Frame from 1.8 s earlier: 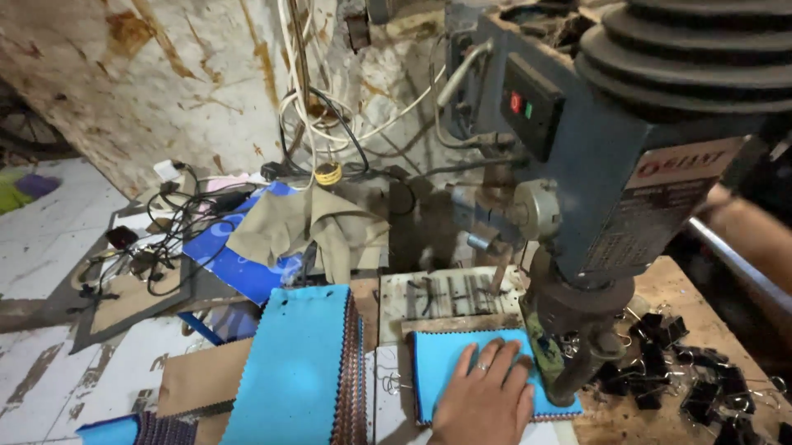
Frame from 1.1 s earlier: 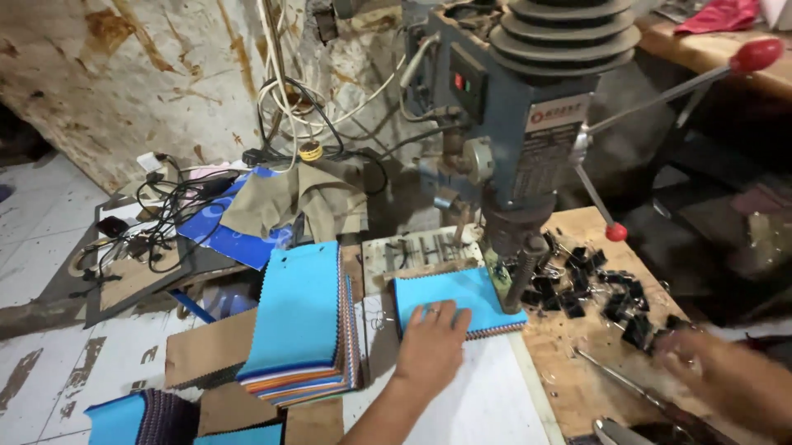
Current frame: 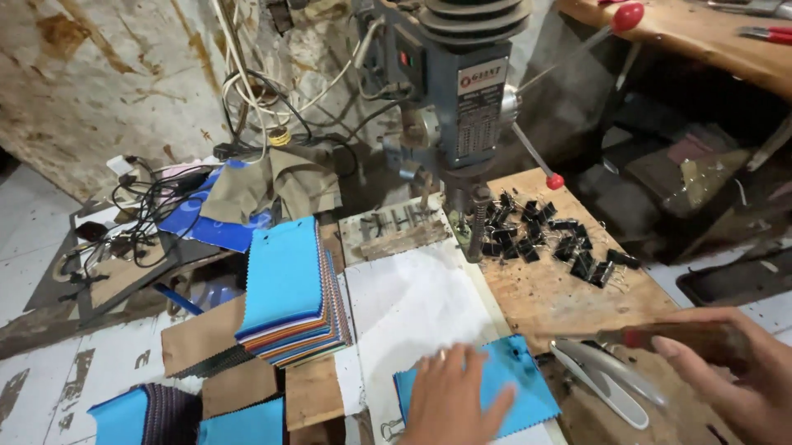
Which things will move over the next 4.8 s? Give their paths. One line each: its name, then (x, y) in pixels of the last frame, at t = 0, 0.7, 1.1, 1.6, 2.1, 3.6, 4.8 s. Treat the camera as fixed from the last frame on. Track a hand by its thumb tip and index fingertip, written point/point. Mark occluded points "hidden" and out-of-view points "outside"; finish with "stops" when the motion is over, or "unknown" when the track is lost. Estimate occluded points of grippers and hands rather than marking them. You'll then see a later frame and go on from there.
blue and green fabric swatch stack with binder clip: (476, 393) (483, 404) (479, 406) (479, 405) (479, 401) (477, 399) (460, 392)
screwdriver with red-brown handle: (643, 336) (592, 413) (549, 415) (546, 404) (690, 415) (635, 357) (635, 357)
left hand: (502, 379)/(482, 360) (526, 372)/(502, 347) (523, 370)/(503, 346) (522, 370)/(500, 344) (511, 360)/(498, 350) (500, 379)/(463, 366) outside/(393, 437)
right hand: (659, 344)/(652, 322) (577, 423)/(574, 381) (540, 427)/(535, 401) (547, 439)/(541, 399) (659, 414)/(654, 388) (513, 353)/(498, 326) (570, 415)/(550, 395)

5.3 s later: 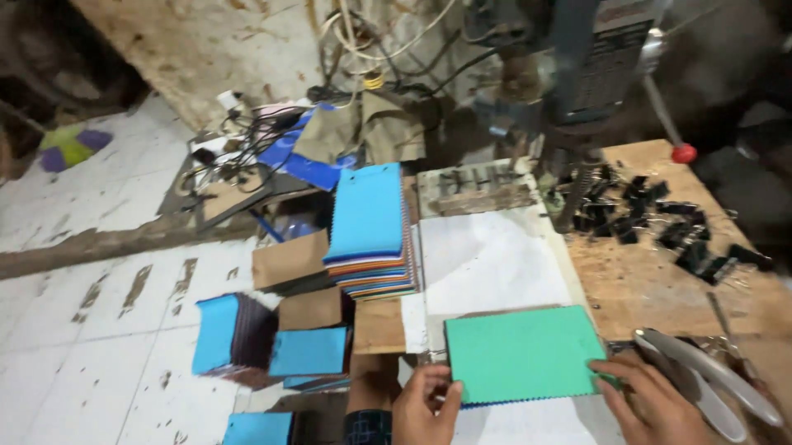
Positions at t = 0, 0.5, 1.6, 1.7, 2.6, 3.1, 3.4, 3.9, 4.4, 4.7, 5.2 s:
blue and green fabric swatch stack with binder clip: (525, 356) (526, 356) (527, 359) (527, 359) (520, 360) (519, 335) (516, 283) (505, 234) stops
left hand: (457, 382)/(449, 372) (469, 393)/(450, 351) (501, 332)/(477, 322) (493, 326)/(474, 325) (465, 389)/(454, 363) (469, 387)/(458, 345) (470, 324)/(458, 287) (461, 267)/(451, 234) (466, 265)/(455, 234) stops
right hand: (602, 386)/(591, 359) (596, 379)/(584, 357) (594, 390)/(584, 359) (593, 390)/(584, 359) (594, 407)/(585, 374) (587, 376)/(584, 348) (576, 323)/(576, 295) (562, 263)/(565, 242) (582, 210)/(566, 210) (572, 213)/(557, 220) (572, 216)/(559, 221)

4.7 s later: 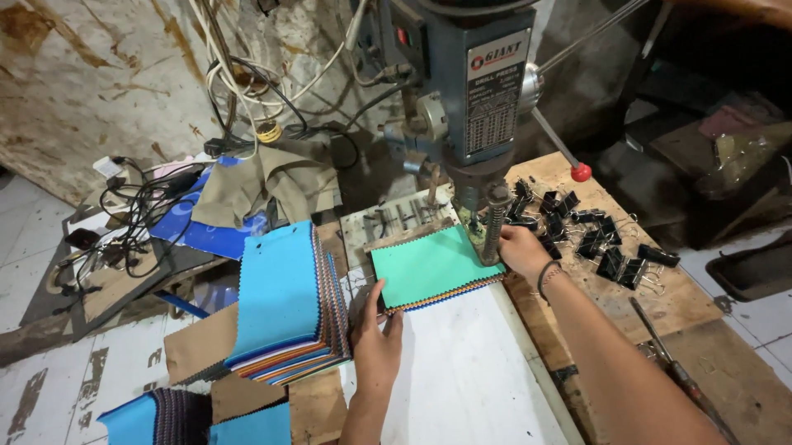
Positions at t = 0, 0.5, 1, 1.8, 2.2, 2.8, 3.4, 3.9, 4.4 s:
left hand: (399, 313)/(382, 281) (403, 313)/(383, 280) (394, 301)/(396, 290) (400, 317)/(393, 292) (399, 318)/(392, 292) (400, 317)/(393, 292) (386, 279)/(374, 298) (393, 271)/(373, 289) (389, 280)/(351, 292)
right hand: (493, 238)/(480, 247) (494, 240)/(483, 247) (508, 258)/(503, 249) (515, 253)/(507, 233) (539, 233)/(521, 224) (496, 288)/(502, 268) stops

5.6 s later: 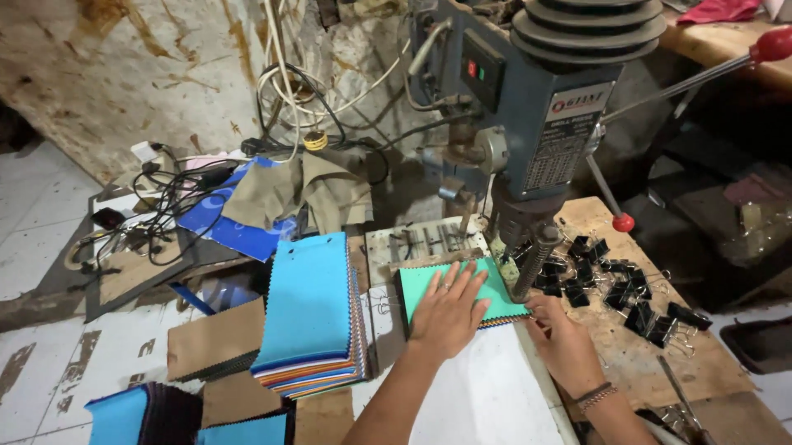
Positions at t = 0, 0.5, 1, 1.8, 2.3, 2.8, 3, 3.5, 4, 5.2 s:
left hand: (488, 301)/(485, 271) (480, 303)/(475, 274) (433, 289)/(412, 262) (478, 292)/(468, 268) (499, 294)/(489, 275) (499, 294)/(489, 278) (500, 295)/(490, 273) stops
right hand: (526, 325)/(529, 308) (521, 322)/(527, 307) (524, 327)/(531, 306) (524, 326)/(533, 302) (726, 25)/(745, 22) (711, 169)/(711, 193) (683, 210)/(686, 221) (637, 222)/(646, 241) (609, 217)/(620, 232) (588, 202)/(597, 218)

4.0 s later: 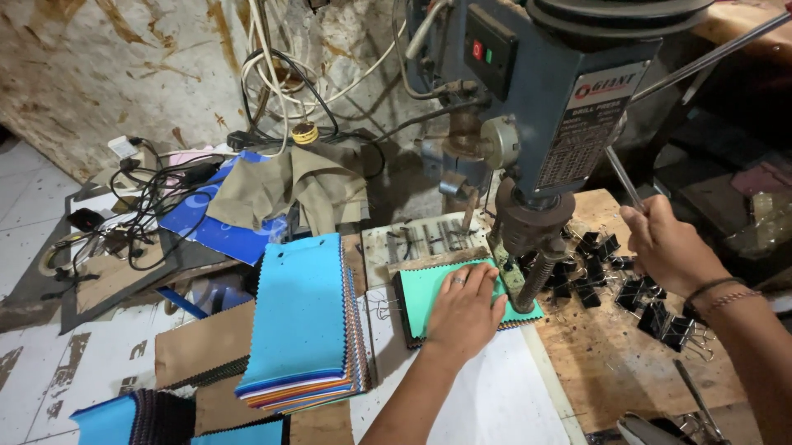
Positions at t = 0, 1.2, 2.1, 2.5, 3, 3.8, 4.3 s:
drill press feed handle with red knobs: (614, 129) (609, 125) (620, 115) (624, 114) (617, 119) (619, 123) (619, 126)
left hand: (506, 297)/(493, 272) (505, 297)/(496, 271) (665, 179)/(717, 78) (667, 181)/(722, 80) (512, 290)/(508, 274) (504, 302)/(498, 278) (504, 303)/(500, 277)
right hand: (625, 212)/(635, 228) (602, 196)/(610, 213) (682, 174)/(661, 124) (692, 24)/(693, 0) (665, 109)/(728, 147) (677, 119)/(729, 156) (674, 119)/(728, 165)

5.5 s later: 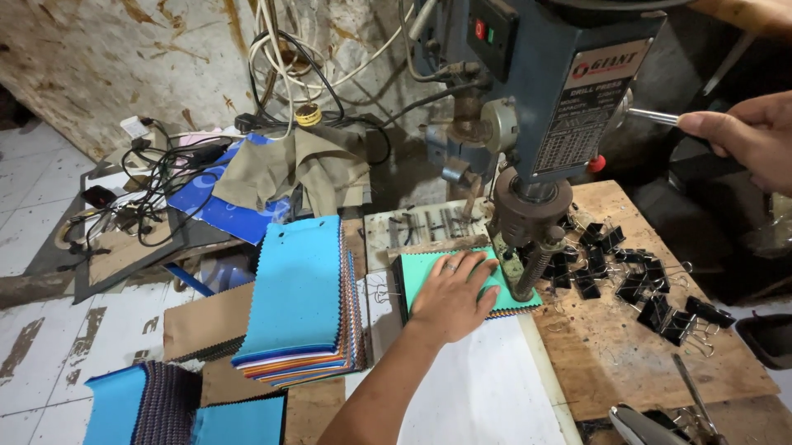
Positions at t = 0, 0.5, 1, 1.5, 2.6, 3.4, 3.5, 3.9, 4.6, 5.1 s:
right hand: (681, 113)/(726, 160) (683, 119)/(722, 164) (681, 121)/(717, 164) (681, 122)/(712, 163) (682, 126)/(708, 161) (682, 126)/(707, 170) (681, 126)/(711, 173) (682, 127)/(706, 167) (679, 129)/(714, 182) (680, 127)/(719, 180)

